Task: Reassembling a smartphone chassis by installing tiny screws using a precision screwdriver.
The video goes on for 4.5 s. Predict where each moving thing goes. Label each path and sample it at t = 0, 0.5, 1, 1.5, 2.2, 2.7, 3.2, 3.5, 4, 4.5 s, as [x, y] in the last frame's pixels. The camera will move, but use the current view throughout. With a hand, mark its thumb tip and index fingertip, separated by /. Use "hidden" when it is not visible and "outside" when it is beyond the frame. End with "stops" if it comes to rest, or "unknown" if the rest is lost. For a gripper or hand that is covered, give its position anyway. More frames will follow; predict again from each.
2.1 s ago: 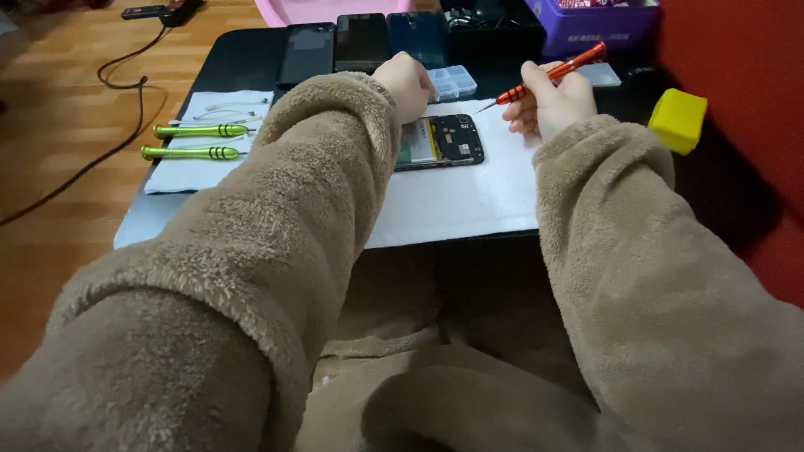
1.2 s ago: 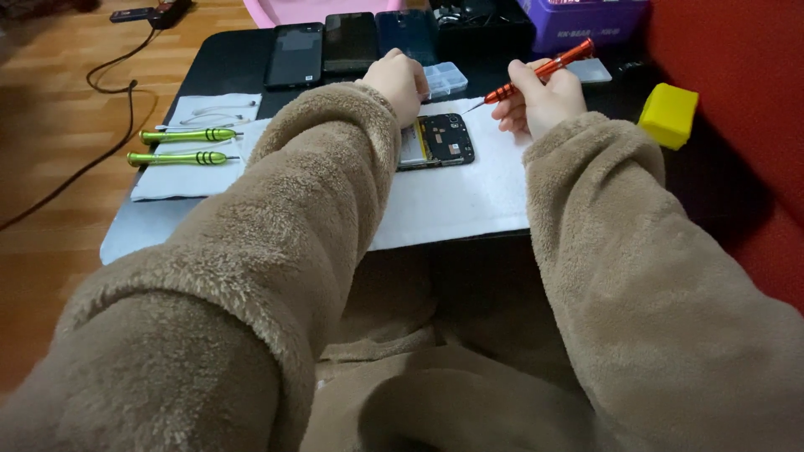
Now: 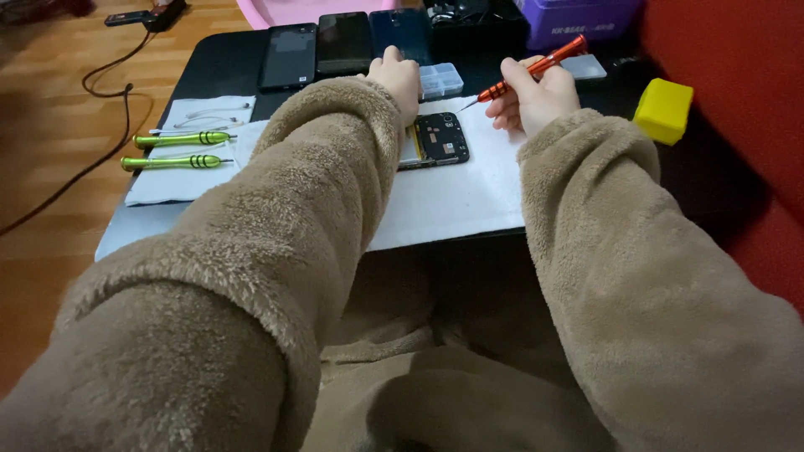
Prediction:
red precision screwdriver: [530, 70] [530, 72] [529, 72] [529, 73] [529, 72] [529, 72] [471, 45] [386, 67] [355, 84] [346, 78]
left hand: [418, 109]/[416, 89] [415, 96]/[414, 93] [418, 99]/[409, 87] [417, 101]/[418, 95] [422, 95]/[418, 92] [425, 91]/[425, 87] [345, 110]/[333, 115] [311, 140]/[300, 134] [301, 151]/[290, 147] [299, 150]/[287, 148]
right hand: [506, 61]/[503, 82] [506, 64]/[504, 83] [504, 63]/[505, 81] [503, 65]/[504, 84] [504, 64]/[503, 80] [503, 65]/[508, 77] [435, 43]/[438, 55] [351, 67]/[356, 90] [317, 91]/[326, 107] [309, 103]/[313, 106]

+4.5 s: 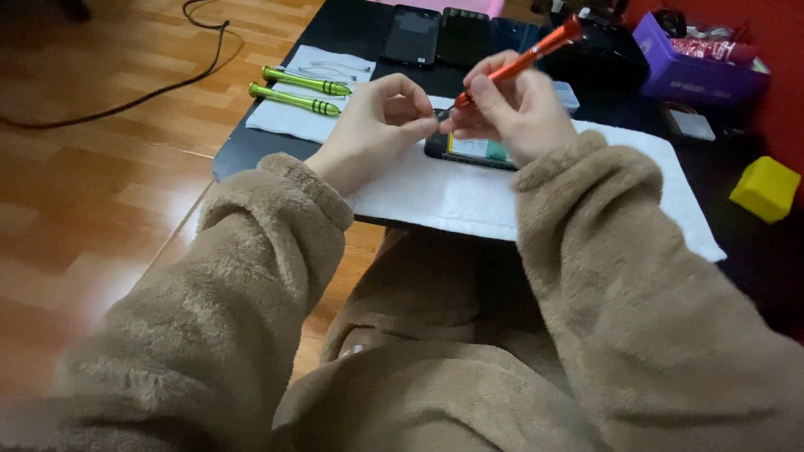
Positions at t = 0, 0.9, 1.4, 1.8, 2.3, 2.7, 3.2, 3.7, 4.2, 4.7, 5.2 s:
red precision screwdriver: [513, 68] [468, 70] [474, 73] [466, 70] [475, 70] stops
left hand: [439, 122]/[430, 116] [414, 138]/[444, 126] [441, 139]/[454, 124] [462, 124]/[468, 119] [467, 127]/[456, 117] [449, 118]/[475, 121] [459, 124]/[477, 124] [461, 124]/[465, 116] [474, 129]/[467, 113] [452, 116]/[467, 132] [457, 121]/[462, 121]
right hand: [469, 81]/[467, 85] [439, 101]/[454, 114] [433, 103]/[469, 127] [426, 83]/[478, 118] [439, 86]/[472, 104] [457, 81]/[455, 89] [444, 86]/[451, 85] [433, 91]/[483, 102] [445, 84]/[479, 97] [458, 85]/[454, 89] [437, 80]/[471, 108]

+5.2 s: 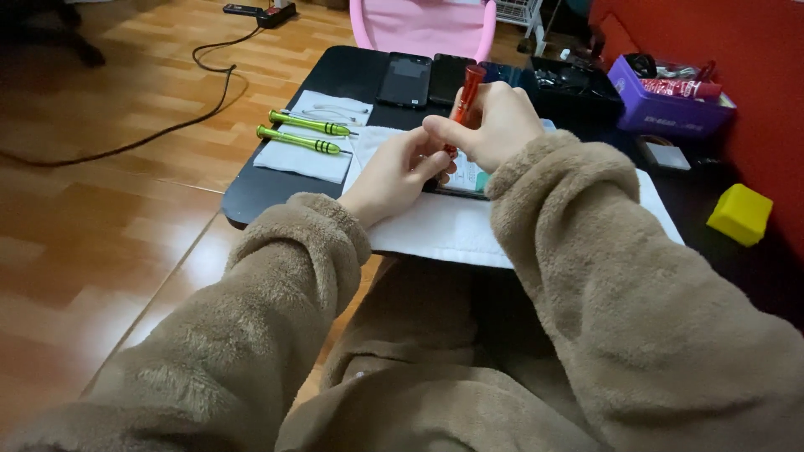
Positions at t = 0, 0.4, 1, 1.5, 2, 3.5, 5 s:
red precision screwdriver: [461, 116] [446, 120] [448, 120] [460, 120] [590, 113] [627, 148] [470, 107]
left hand: [447, 156]/[452, 156] [434, 153]/[453, 161] [455, 168]/[451, 164] [433, 165]/[455, 152] [439, 179]/[460, 168] [493, 141]/[498, 126] [411, 166]/[410, 166]
right hand: [428, 121]/[460, 145] [431, 119]/[438, 129] [424, 125]/[436, 131] [443, 128]/[455, 138] [569, 102]/[567, 111] [603, 129]/[591, 147] [437, 112]/[441, 120]

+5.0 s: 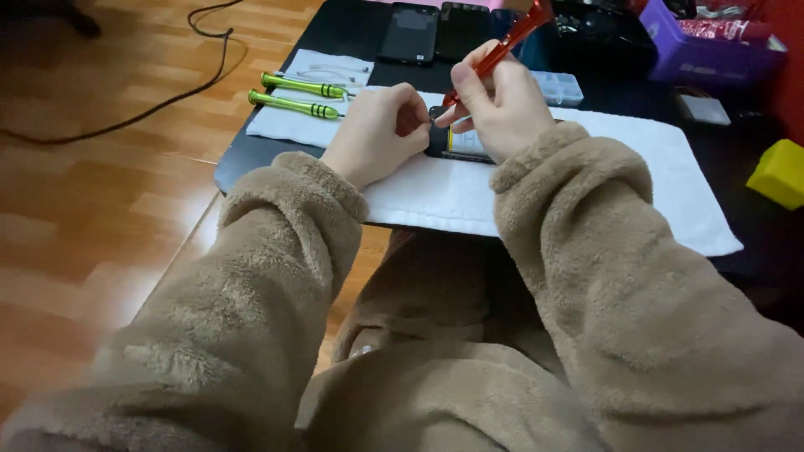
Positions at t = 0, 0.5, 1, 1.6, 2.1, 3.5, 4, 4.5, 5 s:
red precision screwdriver: [492, 59] [463, 58] [440, 50] [442, 40] [437, 51] [450, 46] stops
left hand: [424, 131]/[424, 131] [427, 133]/[425, 132] [425, 133]/[418, 134] [435, 111]/[428, 114] [407, 110]/[423, 129] [441, 99]/[444, 101] [438, 93]/[440, 102] [450, 95]/[432, 93] [437, 91]/[456, 97]
right hand: [454, 67]/[458, 76] [436, 72]/[441, 82] [423, 71]/[434, 79] [423, 47]/[427, 59] [421, 63]/[426, 71] [442, 60]/[439, 68] [428, 68]/[435, 76] [413, 67]/[447, 76] [435, 66]/[435, 67]

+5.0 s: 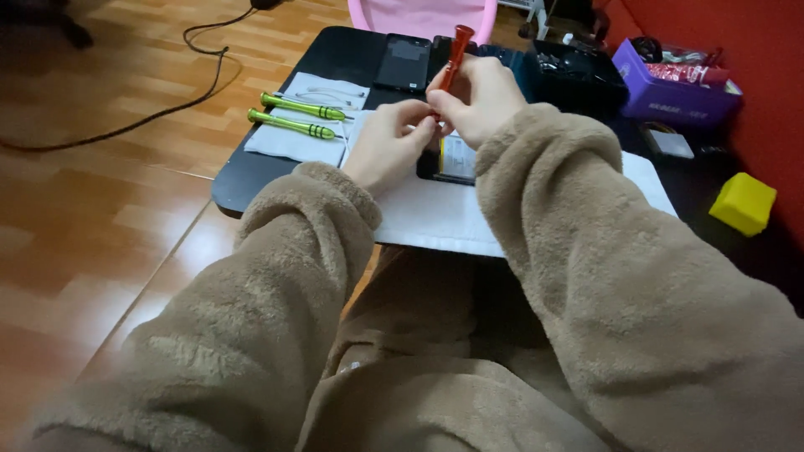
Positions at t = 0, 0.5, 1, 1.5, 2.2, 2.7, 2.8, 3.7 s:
left hand: [433, 119]/[450, 125] [437, 119]/[437, 121] [442, 127]/[435, 111] [433, 118]/[443, 128] [442, 121]/[430, 124] [452, 132]/[450, 121] [456, 131]/[438, 118] [452, 131]/[439, 122]
right hand: [431, 95]/[431, 96] [428, 96]/[430, 99] [426, 92]/[442, 105] [436, 101]/[428, 107] [417, 98]/[443, 114] [425, 93]/[436, 105] [423, 92]/[439, 109] [422, 94]/[447, 110]

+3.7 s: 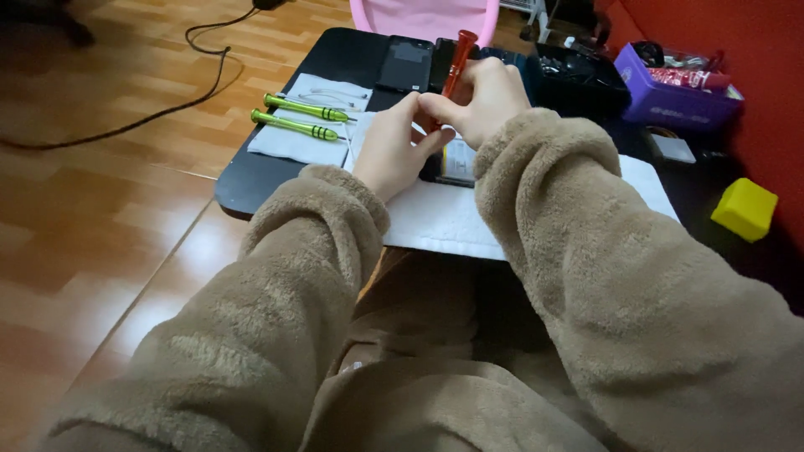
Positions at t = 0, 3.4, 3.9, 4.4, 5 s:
red precision screwdriver: [448, 83] [395, 85] [396, 88] [453, 68] [624, 149]
left hand: [454, 134]/[441, 125] [412, 115]/[412, 109] [414, 118]/[412, 111] [441, 112]/[453, 97] [508, 116]/[509, 127]

